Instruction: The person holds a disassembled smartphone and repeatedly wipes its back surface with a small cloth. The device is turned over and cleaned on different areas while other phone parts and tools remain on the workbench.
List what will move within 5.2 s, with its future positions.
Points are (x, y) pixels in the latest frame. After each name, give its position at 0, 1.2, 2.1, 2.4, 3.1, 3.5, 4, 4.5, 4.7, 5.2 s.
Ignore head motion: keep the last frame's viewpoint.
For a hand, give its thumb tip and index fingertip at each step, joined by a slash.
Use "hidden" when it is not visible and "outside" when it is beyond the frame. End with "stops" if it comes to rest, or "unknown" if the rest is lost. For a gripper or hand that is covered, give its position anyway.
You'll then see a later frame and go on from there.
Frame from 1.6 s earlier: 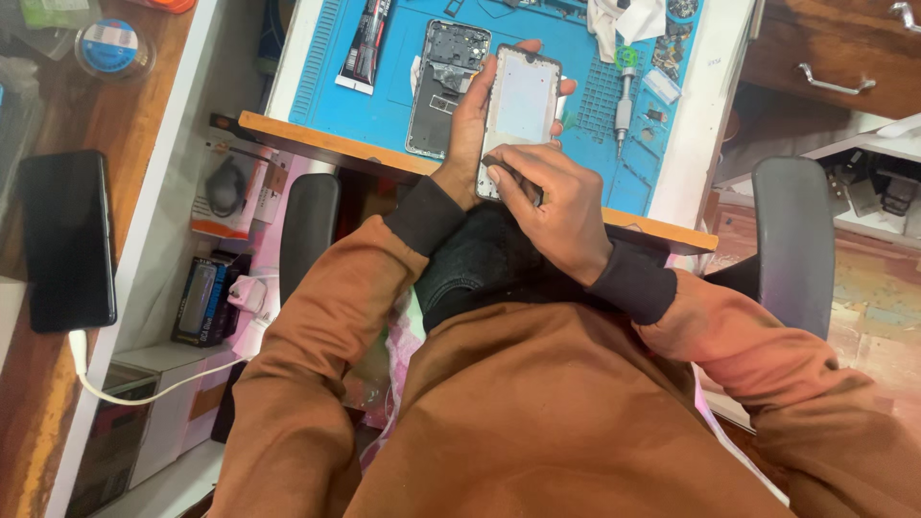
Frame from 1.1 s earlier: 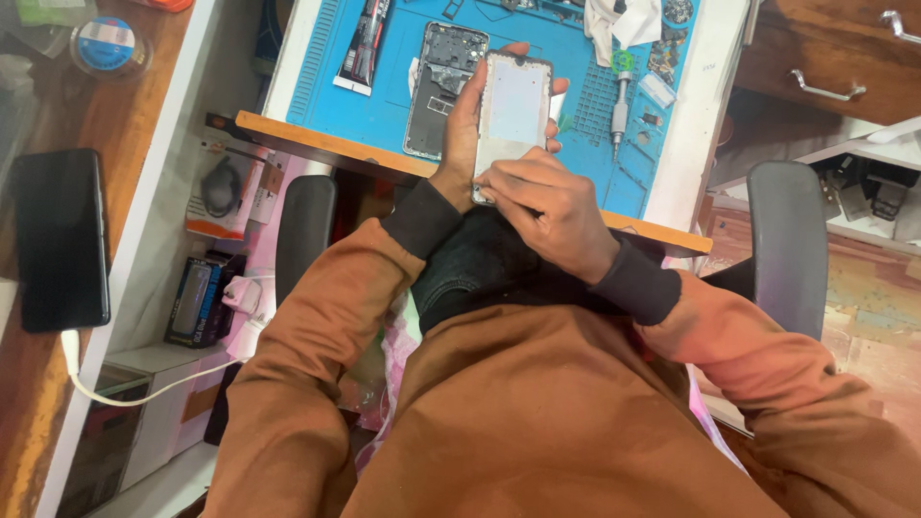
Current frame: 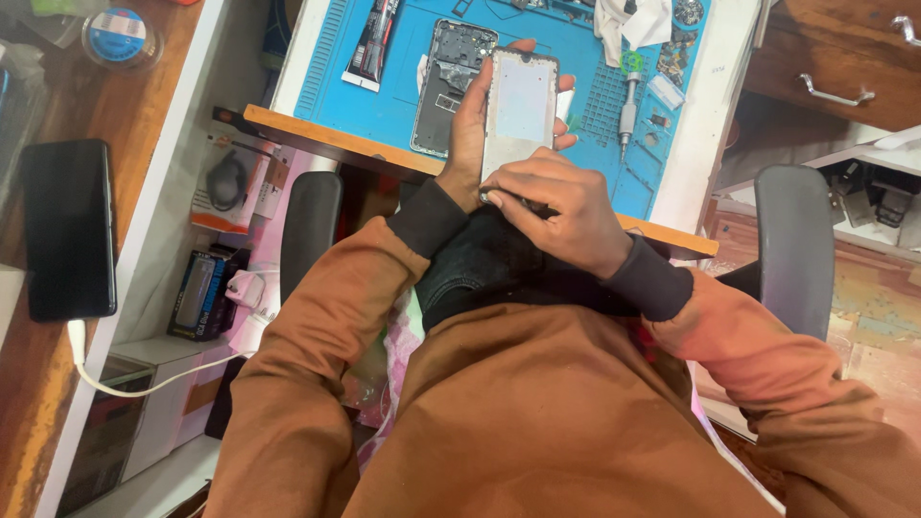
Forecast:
silver-white phone frame: (520, 125) (525, 131) (550, 151) (620, 139) outside (641, 50) (525, 70) (578, 146) (574, 149) (576, 155)
small dark scraping tool: (521, 200) (512, 204) (689, 63) (749, 62) outside (792, 56) (694, 75) (581, 97) (559, 100) (556, 115)
left hand: (483, 60)/(533, 43) (495, 62)/(551, 53) (519, 67)/(588, 57) (584, 64)/(644, 58) (765, 123)/(779, 100) (653, 122)/(623, 7) (555, 126)/(465, 18) (592, 199)/(546, 72) (586, 203)/(536, 66) (580, 207)/(548, 78)
right hand: (494, 197)/(491, 183) (496, 204)/(486, 191) (662, 60)/(661, 67) (698, 80)/(732, 64) (911, 29)/outside (743, 53)/(780, 60) (706, 20)/(688, 55) (558, 98)/(557, 71) (546, 103)/(547, 77) (537, 116)/(538, 93)

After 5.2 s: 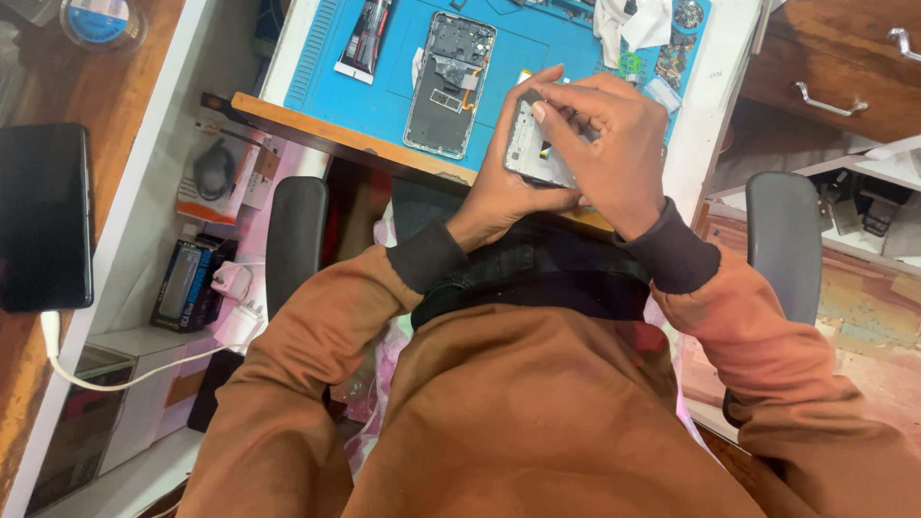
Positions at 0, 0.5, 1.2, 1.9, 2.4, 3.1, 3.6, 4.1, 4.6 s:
small dark scraping tool: (560, 111) (555, 123) (557, 123) (571, 109) (560, 118) (561, 127) (558, 125) (556, 138) (559, 130)
left hand: (580, 205)/(553, 74) (571, 199)/(557, 99) (571, 200)/(556, 105) (578, 204)/(568, 104) (580, 210)/(564, 95) (580, 210)/(562, 120) stops
right hand: (541, 111)/(543, 88) (537, 118)/(536, 95) (537, 116)/(539, 92) (552, 108)/(553, 87) (542, 118)/(542, 93) (541, 125)/(542, 103) (539, 123)/(543, 101) (533, 136)/(528, 111) (538, 129)/(539, 107)

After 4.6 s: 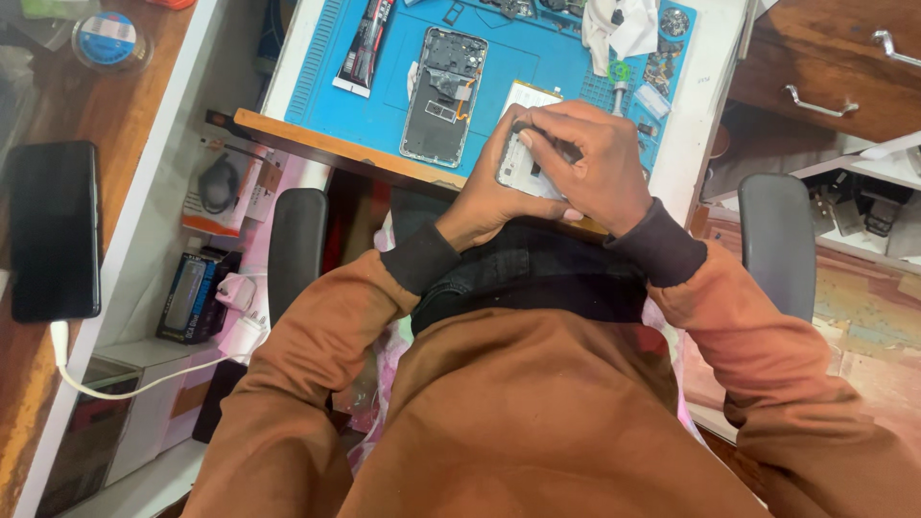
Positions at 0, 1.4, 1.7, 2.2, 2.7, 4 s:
small dark scraping tool: (548, 138) (542, 160) (545, 147) (548, 143) (547, 143) (543, 156)
right hand: (528, 137)/(529, 116) (521, 157)/(517, 141) (526, 147)/(524, 128) (531, 143)/(527, 123) (529, 139)/(526, 120) (517, 157)/(525, 137)

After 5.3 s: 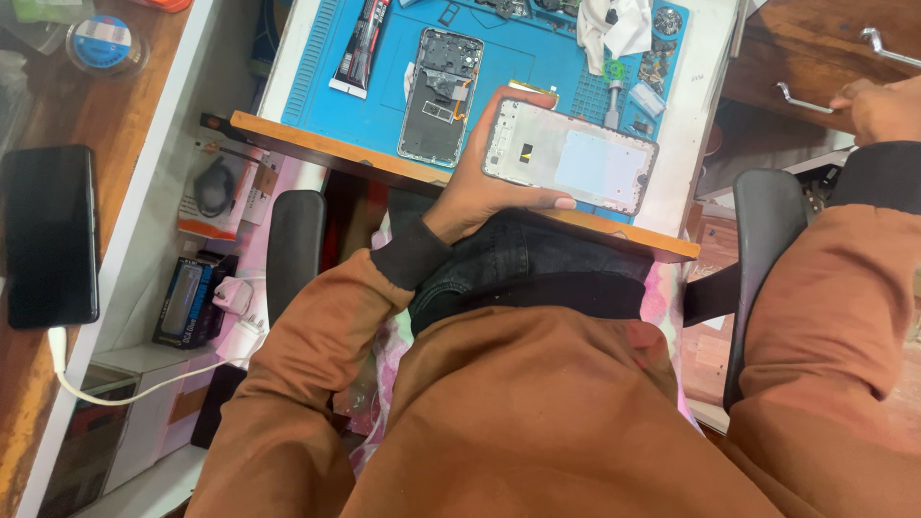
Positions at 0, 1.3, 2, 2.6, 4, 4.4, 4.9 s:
small dark scraping tool: hidden hidden (542, 123) (541, 125) (541, 153) (531, 167) (531, 170)
left hand: (562, 205)/(547, 110) (564, 206)/(549, 118) (565, 206)/(548, 115) (560, 207)/(545, 113) (552, 214)/(547, 108) (546, 208)/(527, 98) (545, 207)/(517, 98)
right hand: (836, 91)/(840, 96) (803, 11)/(785, 27) (523, 123)/(523, 102) (524, 126)/(527, 104) (518, 154)/(515, 134) (511, 166)/(504, 147) (510, 171)/(501, 153)

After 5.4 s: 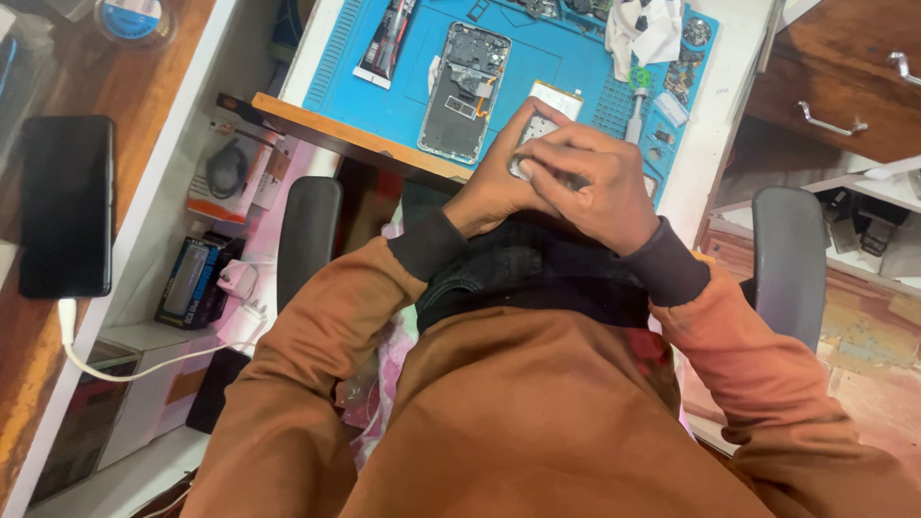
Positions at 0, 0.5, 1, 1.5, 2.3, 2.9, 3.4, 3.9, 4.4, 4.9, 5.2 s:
silver-white phone frame: (578, 173) (580, 172) (582, 174) (580, 176) (580, 177) (578, 178) (577, 178) (579, 177) (583, 184) (597, 202) (593, 192)
small dark scraping tool: (551, 168) (557, 152) (562, 150) (561, 151) (561, 151) (556, 154) (550, 169) (551, 183) hidden hidden hidden
left hand: (562, 211)/(552, 112) (561, 211)/(550, 103) (565, 213)/(565, 112) (567, 212)/(563, 122) (564, 214)/(561, 110) (559, 214)/(549, 103) (560, 212)/(536, 100) (556, 217)/(548, 109) (573, 231)/(574, 138) (571, 253)/(589, 148) (570, 242)/(583, 138)
right hand: (530, 169)/(525, 152) (540, 154)/(538, 131) (542, 151)/(542, 129) (542, 151)/(543, 128) (541, 151)/(542, 127) (537, 157)/(536, 137) (528, 169)/(526, 150) (533, 181)/(519, 170) (616, 110)/(601, 102) (916, 121)/(910, 121) outside

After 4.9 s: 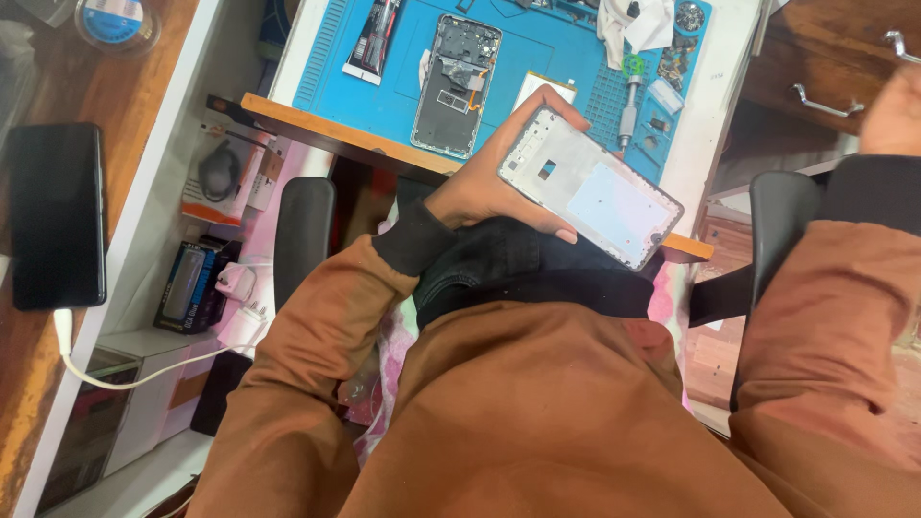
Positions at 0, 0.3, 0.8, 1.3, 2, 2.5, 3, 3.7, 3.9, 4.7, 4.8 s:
silver-white phone frame: (590, 189) (586, 178) (572, 156) (568, 154) stops
small dark scraping tool: hidden hidden (652, 82) (543, 139) (537, 143) (537, 144) (535, 167) (537, 165) (542, 147) stops
left hand: (565, 242)/(580, 132) (564, 231)/(574, 122) (564, 206)/(554, 111) (555, 197)/(555, 106) (554, 198)/(552, 105) (558, 197)/(551, 107) stops
right hand: outside outside (623, 70)/(621, 73) (526, 143)/(528, 119) (519, 147)/(519, 127) (518, 149)/(518, 130) (513, 162)/(509, 147) (513, 162)/(509, 147) (521, 148)/(516, 129) stops

